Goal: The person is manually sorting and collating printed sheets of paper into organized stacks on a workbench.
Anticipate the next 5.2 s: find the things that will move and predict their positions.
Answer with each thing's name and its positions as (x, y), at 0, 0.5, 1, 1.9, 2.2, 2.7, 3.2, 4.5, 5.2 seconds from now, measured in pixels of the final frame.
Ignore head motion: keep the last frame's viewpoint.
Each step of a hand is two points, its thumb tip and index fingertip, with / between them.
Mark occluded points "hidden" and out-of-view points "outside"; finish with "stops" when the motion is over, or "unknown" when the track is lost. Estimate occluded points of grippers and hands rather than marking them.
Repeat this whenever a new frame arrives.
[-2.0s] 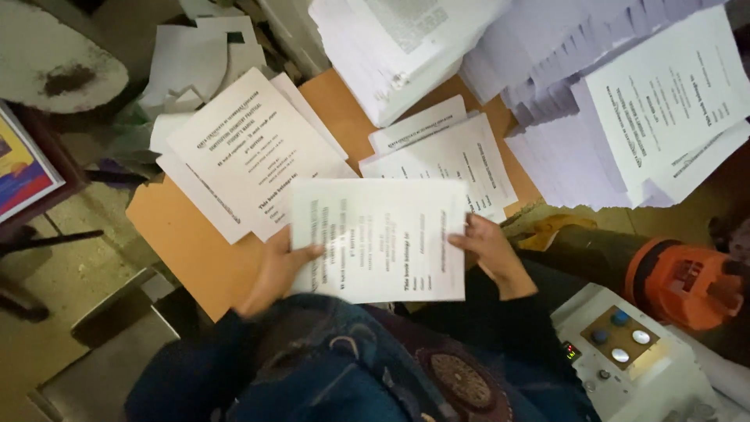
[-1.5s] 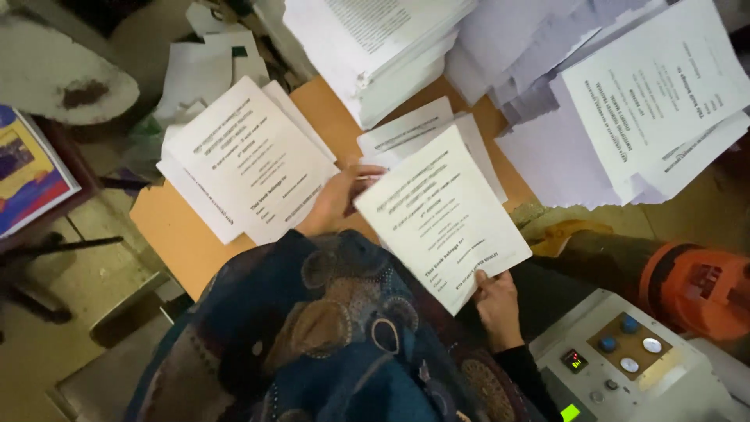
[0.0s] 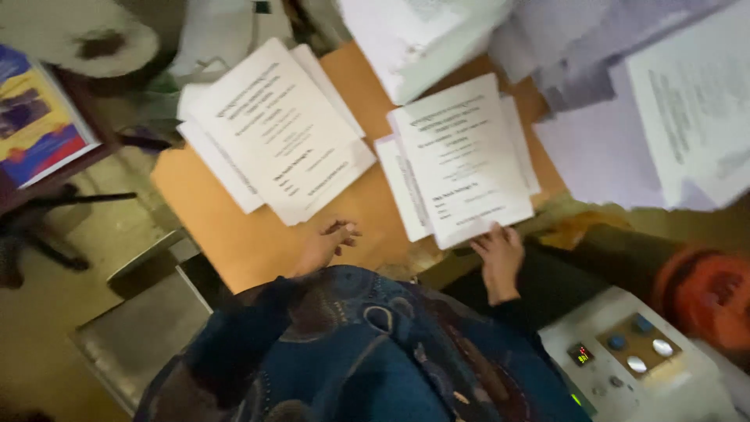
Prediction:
bundle of printed sheets: (279, 129) (279, 129) (268, 136) (252, 160) (274, 169) (253, 163) (277, 128) (260, 173) (247, 159)
left hand: (352, 227)/(354, 223) (248, 200)/(229, 188) (238, 141)/(225, 148) (224, 220)/(216, 201) (256, 225)/(259, 230) (244, 218)/(236, 206) (206, 165)/(176, 128) (246, 211)/(248, 209) (179, 176)/(159, 170)
right hand: (495, 223)/(495, 223) (354, 198)/(347, 179) (326, 165)/(318, 141) (306, 195)/(311, 176) (308, 209)/(323, 202) (277, 197)/(277, 182) (312, 157)/(313, 128) (309, 196)/(312, 181) (300, 153)/(316, 138)

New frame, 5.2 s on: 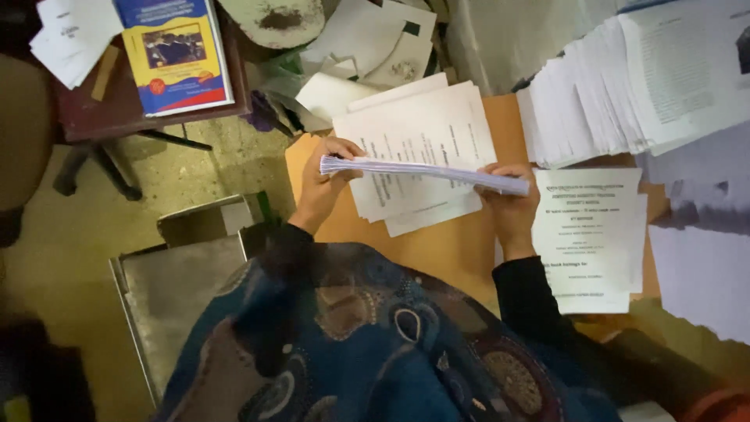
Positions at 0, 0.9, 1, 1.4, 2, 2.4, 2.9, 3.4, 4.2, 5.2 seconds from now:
bundle of printed sheets: (422, 173) (426, 155) (424, 154) (421, 177) (405, 182) (465, 238) (595, 280) (595, 259) (586, 255) (578, 249)
left hand: (366, 170)/(352, 159) (364, 174)/(355, 151) (370, 182)/(355, 158) (364, 198)/(356, 182) (371, 208)/(359, 188) (427, 259)/(415, 248) (549, 287)/(534, 262) (562, 267)/(544, 250) (554, 268)/(537, 256) (386, 220)/(383, 172)
right hand: (471, 184)/(492, 176) (469, 168)/(506, 140) (467, 163)/(505, 142) (346, 213)/(353, 178) (467, 168)/(500, 138) (550, 247)/(565, 229) (665, 289)/(677, 278) (667, 260)/(671, 251) (652, 253)/(659, 244) (442, 202)/(436, 199)

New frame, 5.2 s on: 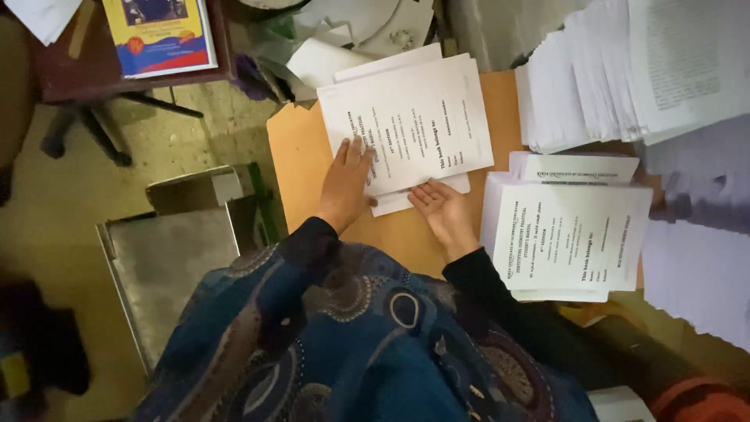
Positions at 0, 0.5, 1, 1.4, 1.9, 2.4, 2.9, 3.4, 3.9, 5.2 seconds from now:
bundle of printed sheets: (405, 124) (406, 123) (398, 63) (373, 124) (378, 128) (385, 146) (404, 134) (427, 113) (387, 163) (408, 148)
left hand: (372, 202)/(369, 151) (364, 192)/(364, 155) (324, 112)/(320, 100) (348, 170)/(322, 162) (358, 192)/(339, 178) (357, 162)/(339, 108) (364, 155)/(360, 137) (340, 131)/(351, 124) (352, 218)/(363, 186) (349, 151)/(335, 145)
right hand: (431, 183)/(426, 179) (409, 160)/(412, 169) (379, 168)/(404, 141) (397, 188)/(411, 178) (389, 154)/(411, 135) (428, 154)/(451, 107) (421, 150)/(434, 132) (486, 127)/(470, 116) (411, 178)/(431, 166) (454, 150)/(466, 144)

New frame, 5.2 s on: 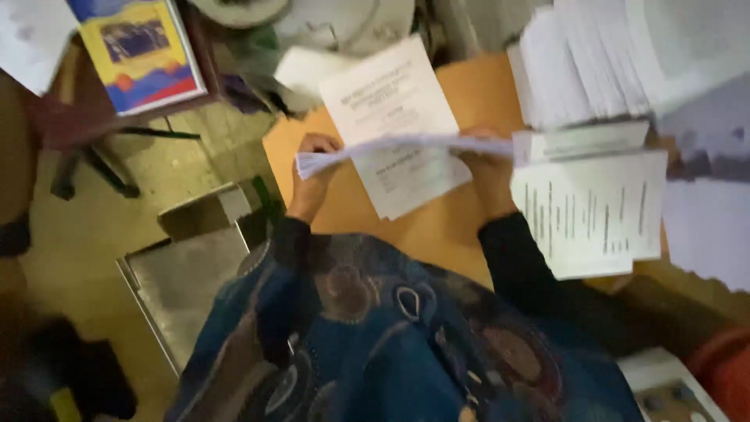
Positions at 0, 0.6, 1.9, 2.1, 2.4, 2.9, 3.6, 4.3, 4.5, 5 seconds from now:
bundle of printed sheets: (405, 145) (478, 244) (608, 218) (601, 213) (597, 211) (590, 212) stops
bundle of printed sheets: (394, 123) (394, 123) (394, 123) (394, 123) (394, 123) (394, 123) (390, 105) (387, 161) (397, 174) (372, 177)
left hand: (346, 157)/(331, 153) (449, 233)/(437, 202) (490, 241)/(480, 226) (493, 239)/(485, 223) (494, 240)/(486, 224) (367, 160)/(362, 147) (353, 92)/(340, 82) (332, 238)/(336, 219) (325, 206)/(341, 207) (356, 223)/(343, 209)
right hand: (453, 144)/(464, 136) (530, 284)/(542, 259) (614, 281)/(635, 271) (609, 278)/(628, 269) (608, 275)/(621, 268) (516, 299)/(507, 292) (436, 214)/(422, 210) (408, 232)/(410, 216) (416, 241)/(421, 224) (387, 206)/(394, 185)

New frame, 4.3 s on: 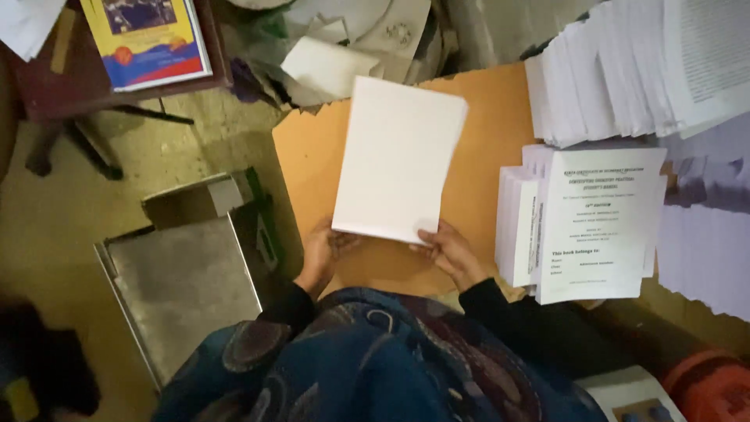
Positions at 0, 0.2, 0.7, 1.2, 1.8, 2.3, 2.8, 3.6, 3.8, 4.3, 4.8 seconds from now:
bundle of printed sheets: (398, 161) (408, 174) (385, 175) (407, 157) (406, 155) (414, 104) (385, 177) (402, 169) (407, 174) (400, 167) (396, 174)
left hand: (340, 234)/(344, 215) (336, 201)/(351, 203) (368, 220)/(355, 205) (366, 188)/(357, 155) (372, 219)/(367, 201) (344, 158)/(352, 140) (360, 232)/(352, 182) (343, 173)/(320, 164) (337, 174)/(320, 168) (351, 187)/(331, 170) (351, 196)/(339, 177)
right hand: (417, 233)/(419, 217) (426, 243)/(429, 226) (402, 204)/(410, 185) (443, 177)/(458, 149) (434, 197)/(443, 192) (461, 175)/(464, 151) (411, 202)/(424, 193) (441, 182)/(464, 175) (452, 177)/(470, 175) (443, 169)/(481, 148) (365, 185)/(359, 154)

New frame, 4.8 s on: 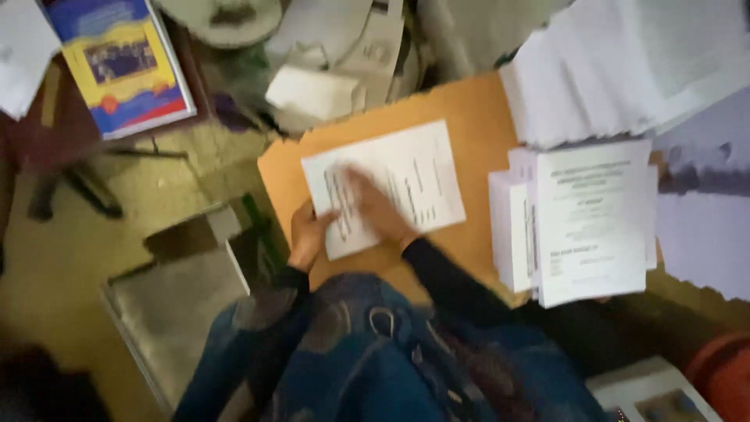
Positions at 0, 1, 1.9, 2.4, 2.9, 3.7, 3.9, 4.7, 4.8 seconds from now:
bundle of printed sheets: (384, 188) (507, 259) (614, 242) (608, 241) (595, 240) (616, 249) stops
left hand: (341, 214)/(327, 197) (455, 284)/(429, 271) (590, 272)/(567, 250) (580, 271)/(556, 252) (520, 260)/(493, 242) (581, 263)/(544, 251) (576, 264)/(537, 253) (559, 263)/(528, 241) (558, 264)/(529, 241)
right hand: (353, 203)/(345, 172) (602, 270)/(619, 242) (673, 239)/(686, 219) (667, 237)/(680, 218) (669, 243)/(684, 233) (660, 249)/(666, 237) (654, 250)/(659, 237) (660, 244)/(655, 226) (662, 246)/(657, 226)

